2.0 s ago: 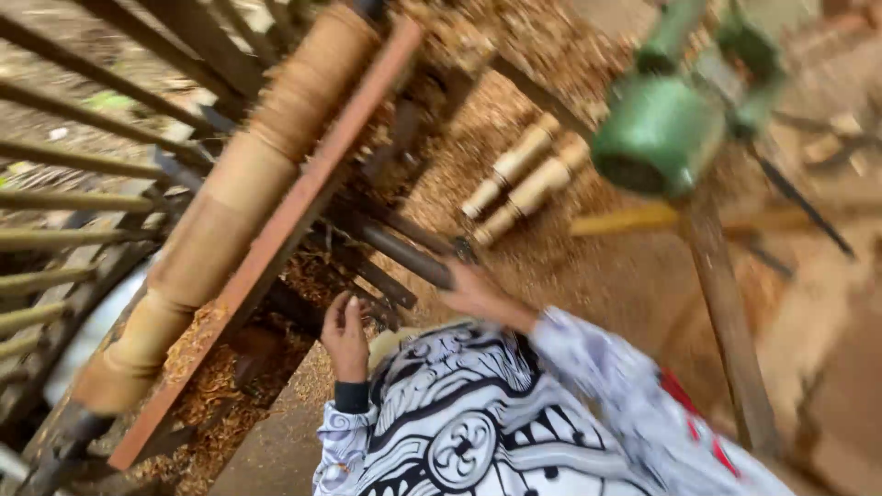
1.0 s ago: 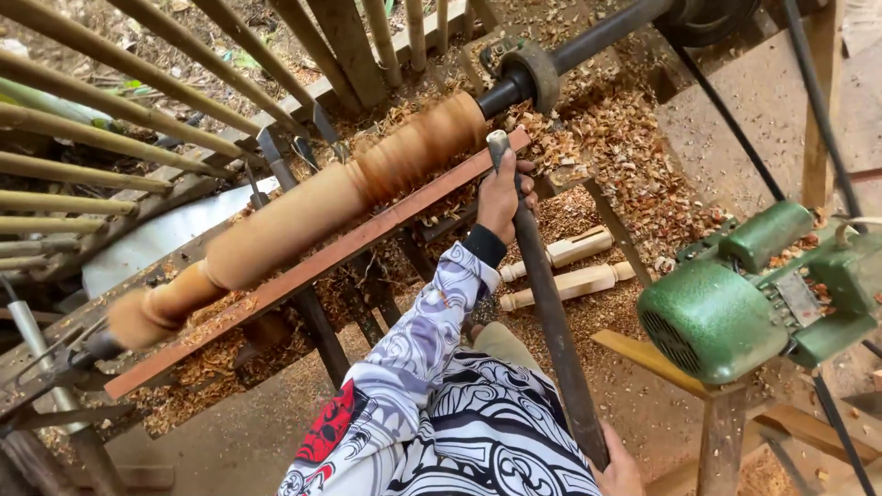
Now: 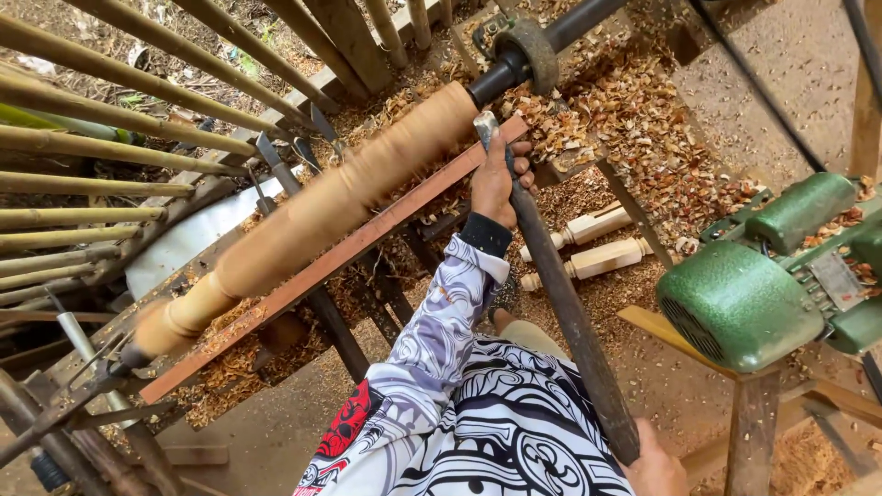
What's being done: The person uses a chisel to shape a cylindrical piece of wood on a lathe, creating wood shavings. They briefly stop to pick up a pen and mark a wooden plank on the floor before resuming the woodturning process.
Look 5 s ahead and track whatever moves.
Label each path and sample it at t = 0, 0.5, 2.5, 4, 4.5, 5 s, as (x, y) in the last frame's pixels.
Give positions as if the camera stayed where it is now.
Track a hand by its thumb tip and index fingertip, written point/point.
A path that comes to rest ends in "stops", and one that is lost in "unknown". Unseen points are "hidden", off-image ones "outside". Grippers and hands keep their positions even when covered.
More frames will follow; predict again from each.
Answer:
left hand: (494, 133)/(528, 150) (495, 133)/(527, 151) (486, 156)/(516, 172) (504, 143)/(522, 153) (507, 142)/(527, 151) (499, 147)/(531, 164)
right hand: (608, 448)/(630, 418) (612, 454)/(633, 420) (634, 464)/(638, 431) (606, 455)/(618, 424) (614, 465)/(631, 426) (605, 462)/(623, 427)

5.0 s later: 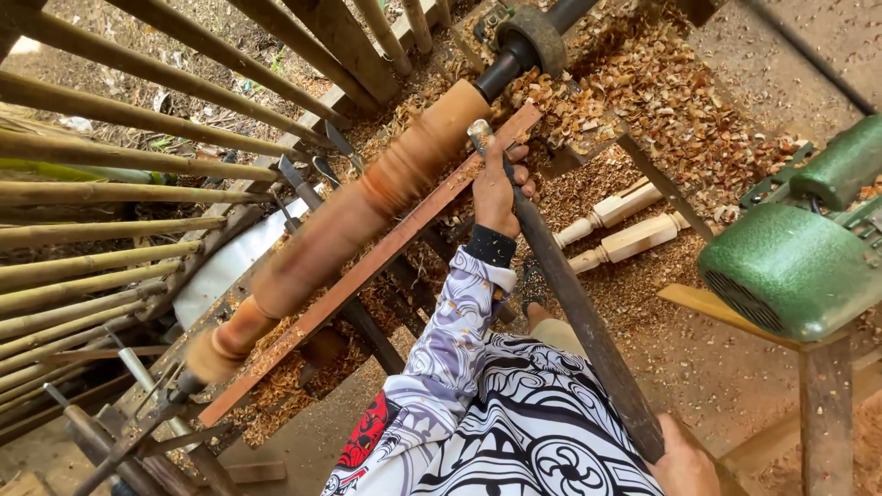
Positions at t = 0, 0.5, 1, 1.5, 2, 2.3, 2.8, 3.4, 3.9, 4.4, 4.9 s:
long dark-handled turning chisel: (569, 292) (552, 278) (568, 302) (567, 307) (560, 315) (556, 312) (558, 307) (557, 302) (568, 304) (560, 305) (555, 311)
left hand: (491, 139)/(526, 153) (483, 134)/(516, 147) (494, 145)/(528, 159) (486, 152)/(522, 161) (466, 169)/(503, 174) (462, 167)/(500, 173) (466, 161)/(500, 170) (473, 155)/(506, 168) (483, 151)/(516, 165) (476, 156)/(510, 170) (468, 161)/(505, 174)
right hand: (644, 449)/(659, 412) (616, 445)/(640, 422) (648, 464)/(657, 424) (642, 466)/(661, 423) (639, 470)/(654, 428) (637, 466)/(650, 425) (630, 456)/(649, 420) (637, 466)/(651, 418) (636, 460)/(654, 421) (636, 467)/(656, 423) (631, 469)/(654, 426)

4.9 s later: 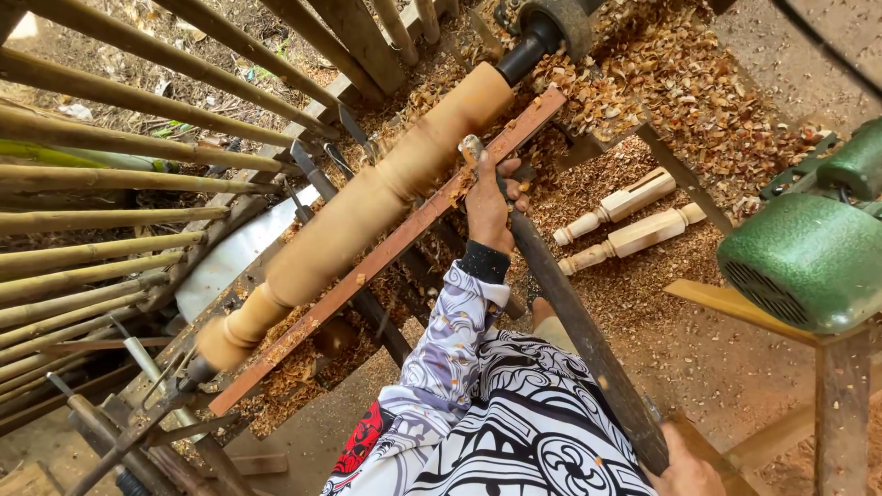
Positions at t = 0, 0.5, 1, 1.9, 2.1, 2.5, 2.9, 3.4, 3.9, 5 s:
long dark-handled turning chisel: (565, 304) (564, 310) (557, 313) (561, 304) (570, 298) (584, 291) (582, 295) (578, 301) (573, 308) (564, 312)
left hand: (482, 153)/(518, 166) (479, 159)/(517, 170) (468, 166)/(505, 176) (476, 155)/(513, 167) (491, 145)/(526, 158) (511, 130)/(544, 146) (507, 137)/(541, 153) (498, 143)/(533, 157) (491, 152)/(523, 164) (475, 161)/(514, 173)

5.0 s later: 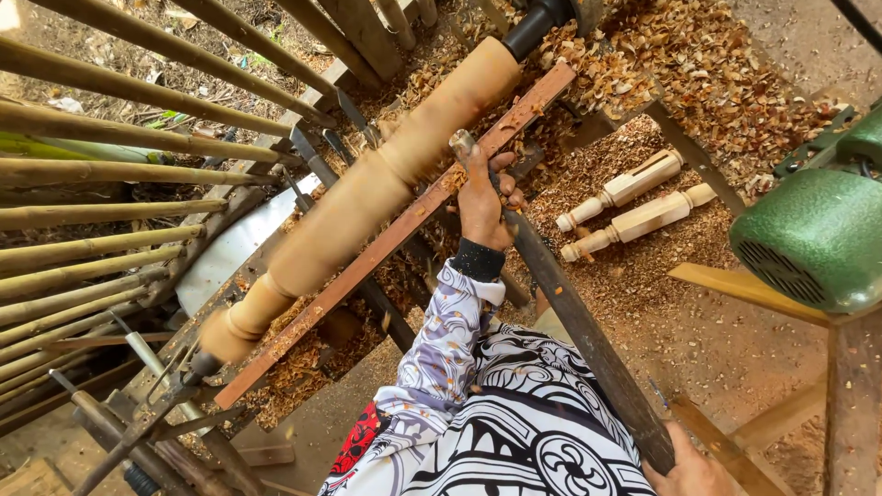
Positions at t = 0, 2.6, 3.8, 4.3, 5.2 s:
long dark-handled turning chisel: (564, 302) (555, 296) (555, 310) (552, 312) (546, 319)
left hand: (472, 149)/(512, 161) (469, 146)/(504, 158) (470, 146)/(504, 154) (464, 152)/(497, 157) (456, 161)/(489, 165)
right hand: (645, 462)/(657, 420) (635, 445)/(627, 415) (627, 453)/(637, 425) (625, 456)/(637, 428) (621, 459)/(630, 430)

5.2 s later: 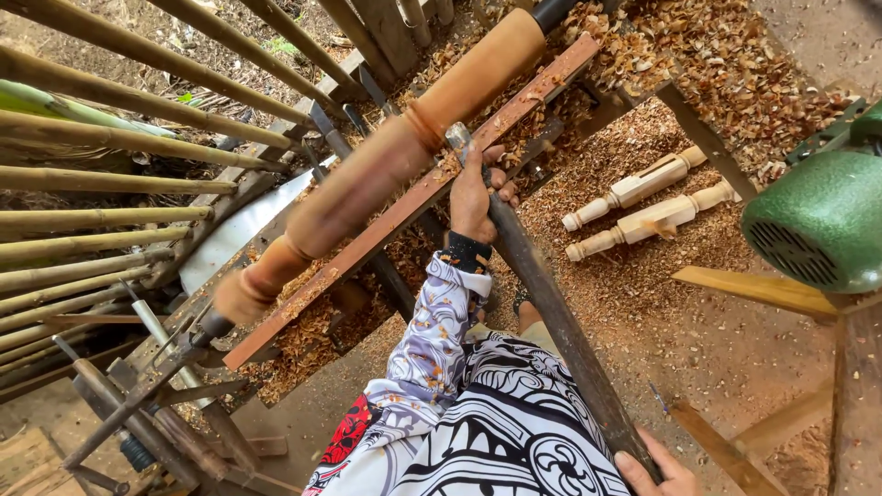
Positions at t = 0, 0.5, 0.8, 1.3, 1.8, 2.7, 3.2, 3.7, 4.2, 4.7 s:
long dark-handled turning chisel: (553, 309) (551, 312) (553, 316) (553, 312) (569, 305) (566, 312) stops
left hand: (470, 145)/(503, 150) (468, 151)/(500, 154) (469, 156)/(500, 156) (468, 147)/(500, 152) (488, 142)/(520, 148) (495, 144)/(528, 150) stops
right hand: (623, 455)/(634, 427) (623, 461)/(635, 431) (629, 468)/(640, 434) (630, 460)/(642, 431) (637, 462)/(649, 433) (633, 472)/(649, 443) stops

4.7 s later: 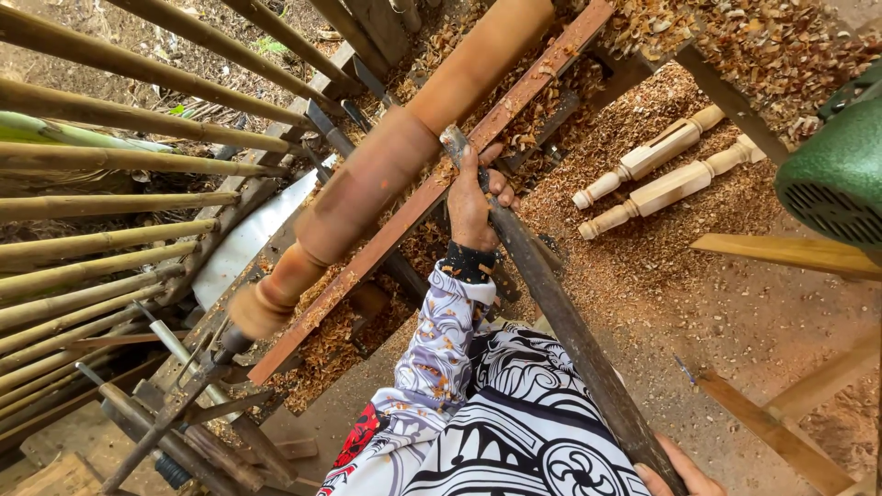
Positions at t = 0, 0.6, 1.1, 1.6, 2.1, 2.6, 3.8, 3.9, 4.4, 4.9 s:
long dark-handled turning chisel: (560, 310) (558, 307) (574, 293) (571, 298) (567, 300) (565, 303) (601, 275) (600, 277) (596, 281) (592, 284)
left hand: (463, 148)/(500, 145) (464, 144)/(498, 146) (482, 124)/(518, 130) (477, 131)/(512, 135) (474, 134)/(509, 139) (468, 139)/(504, 142) (495, 105)/(529, 111) (493, 106)/(528, 112) (488, 111)/(521, 117) (479, 120)/(514, 123)
right hand: (643, 463)/(657, 430) (641, 462)/(652, 429) (652, 455)/(663, 423) (650, 457)/(661, 425) (645, 458)/(657, 426) (643, 459)/(655, 426) (679, 427)/(685, 401) (678, 427)/(685, 401) (678, 429)/(684, 403) (671, 432)/(678, 403)

